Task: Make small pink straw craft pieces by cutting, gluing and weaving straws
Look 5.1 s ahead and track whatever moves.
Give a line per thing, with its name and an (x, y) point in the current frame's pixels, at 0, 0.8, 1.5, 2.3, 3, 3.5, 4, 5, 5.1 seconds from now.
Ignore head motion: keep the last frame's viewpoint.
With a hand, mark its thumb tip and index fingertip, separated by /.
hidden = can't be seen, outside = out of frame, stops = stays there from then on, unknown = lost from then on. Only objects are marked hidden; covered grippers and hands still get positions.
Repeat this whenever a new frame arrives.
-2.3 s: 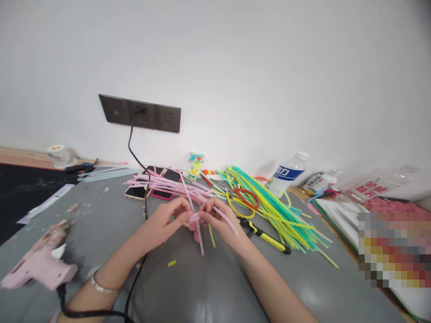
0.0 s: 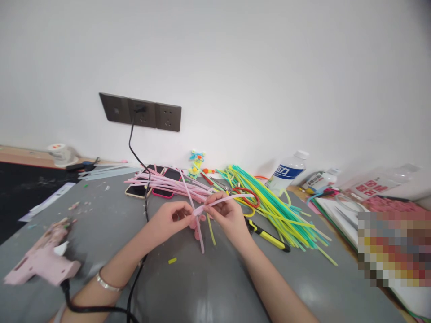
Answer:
long pink fuzzy craft straw: (226, 199) (226, 199) (228, 212) (227, 204) (216, 212) (214, 214) (217, 227) (207, 204) (207, 204)
small folded pink straw piece: (198, 211) (198, 210) (199, 211) (180, 230) hidden hidden hidden (182, 232) (182, 232)
left hand: (196, 217)/(195, 224) (197, 213)/(194, 223) (196, 215)/(195, 225) (181, 232)/(170, 238) (197, 220)/(194, 229) (199, 225)/(189, 234) (198, 214)/(188, 225) (200, 209)/(193, 223) (200, 209)/(193, 224)
right hand: (202, 209)/(210, 204) (204, 207)/(209, 205) (208, 209)/(209, 211) (208, 207)/(214, 201) (197, 216)/(200, 218) (195, 223)/(196, 225) (198, 218)/(199, 224) (199, 213)/(195, 213) (199, 214)/(194, 214)

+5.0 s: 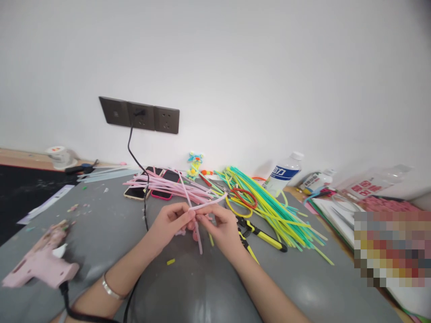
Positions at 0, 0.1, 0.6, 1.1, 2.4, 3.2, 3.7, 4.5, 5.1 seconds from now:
long pink fuzzy craft straw: (205, 205) (204, 205) (210, 206) (214, 213) (204, 212) (208, 208) (209, 204) (209, 211) (216, 215)
left hand: (198, 210)/(191, 224) (197, 210)/(191, 225) (196, 209)/(193, 226) (194, 208)/(194, 223) (203, 228)/(194, 237) (201, 214)/(196, 223) (198, 212)/(191, 222) (198, 214)/(195, 230) (196, 214)/(193, 221)
right hand: (197, 214)/(193, 214) (197, 215)/(192, 215) (203, 208)/(198, 210) (199, 212)/(201, 212) (195, 220)/(195, 218) (200, 209)/(202, 209) (205, 204)/(205, 208) (199, 215)/(201, 214) (201, 211)/(203, 213)

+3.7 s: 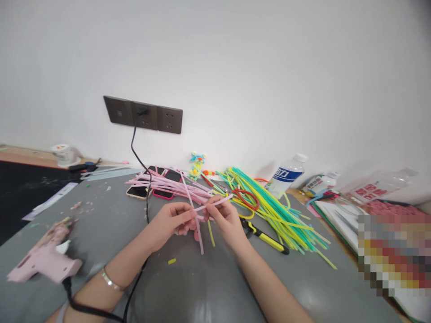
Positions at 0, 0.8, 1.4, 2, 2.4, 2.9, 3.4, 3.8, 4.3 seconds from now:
long pink fuzzy craft straw: (211, 205) (211, 211) (218, 215) (218, 219) (219, 211) (223, 208) stops
small folded pink straw piece: (181, 232) (181, 232) (181, 232) (181, 232) (181, 232) (180, 234) (195, 212) stops
left hand: (200, 212)/(193, 222) (201, 214)/(197, 230) (198, 214)/(195, 221) (197, 221)/(191, 236) (186, 219)/(179, 230) (181, 233)/(176, 234) (192, 212)/(188, 214) (198, 222)/(200, 214) (196, 215)/(197, 211)
right hand: (207, 204)/(207, 209) (202, 215)/(203, 214) (203, 211)/(205, 213) (197, 218)/(200, 218) (200, 214)/(204, 213) (205, 206)/(208, 205) (205, 208)/(208, 203) (204, 206)/(209, 202) (204, 208)/(210, 206)

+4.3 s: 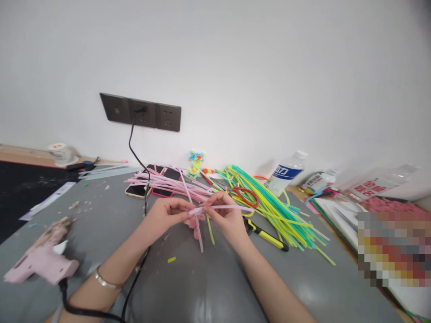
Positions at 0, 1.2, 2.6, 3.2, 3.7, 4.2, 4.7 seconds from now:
long pink fuzzy craft straw: (222, 207) (227, 210) (225, 211) (224, 209) (225, 212) (225, 211) (223, 220)
left hand: (196, 214)/(197, 210) (196, 209)/(193, 201) (196, 210)/(196, 210) (194, 208)/(195, 205) (195, 211)/(197, 209) stops
right hand: (203, 207)/(209, 205) (206, 205)/(213, 207) (205, 206)/(210, 207) (206, 205)/(203, 206) (207, 207)/(204, 209) (207, 206)/(204, 210) (209, 208)/(206, 213)

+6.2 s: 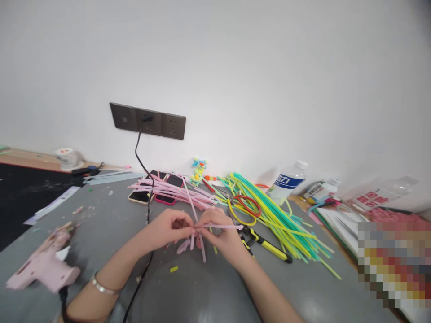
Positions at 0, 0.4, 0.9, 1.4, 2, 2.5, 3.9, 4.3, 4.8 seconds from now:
long pink fuzzy craft straw: (214, 226) (217, 234) (211, 237) (221, 229) (214, 222) (217, 215) (209, 221) stops
left hand: (199, 231)/(191, 237) (201, 223)/(192, 232) (197, 209)/(190, 219) (200, 214)/(191, 225) (203, 242)/(201, 250) (199, 226)/(201, 227) (208, 247)/(200, 244) (207, 238)/(195, 242) (203, 222)/(191, 232)
right hand: (195, 226)/(197, 231) (199, 225)/(201, 233) (200, 225)/(194, 223) (205, 221)/(202, 222) (202, 230)/(202, 232) (207, 217)/(208, 222) (202, 227)/(201, 229) (200, 227)/(200, 229) (203, 222)/(205, 229)

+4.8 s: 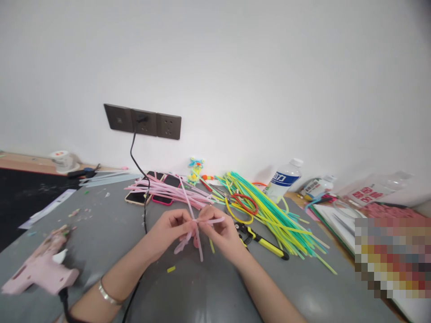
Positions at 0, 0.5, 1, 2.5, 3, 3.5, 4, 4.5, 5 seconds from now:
long pink fuzzy craft straw: (205, 222) (194, 219) (192, 219) (199, 210) (197, 209) (194, 215) (194, 214) (193, 216) (203, 215)
left hand: (199, 222)/(188, 233) (196, 215)/(188, 219) (193, 210)/(184, 220) (196, 214)/(192, 220) (197, 217)/(191, 222) (197, 214)/(193, 219) (197, 217)/(193, 221) (199, 217)/(195, 224) (203, 225)/(197, 237)
right hand: (199, 222)/(201, 228) (200, 222)/(191, 221) (197, 221)/(192, 217) (201, 219)/(203, 210) (196, 220)/(197, 218) (201, 214)/(202, 222) (200, 215)/(202, 225) (198, 217)/(200, 224) (197, 221)/(196, 223)

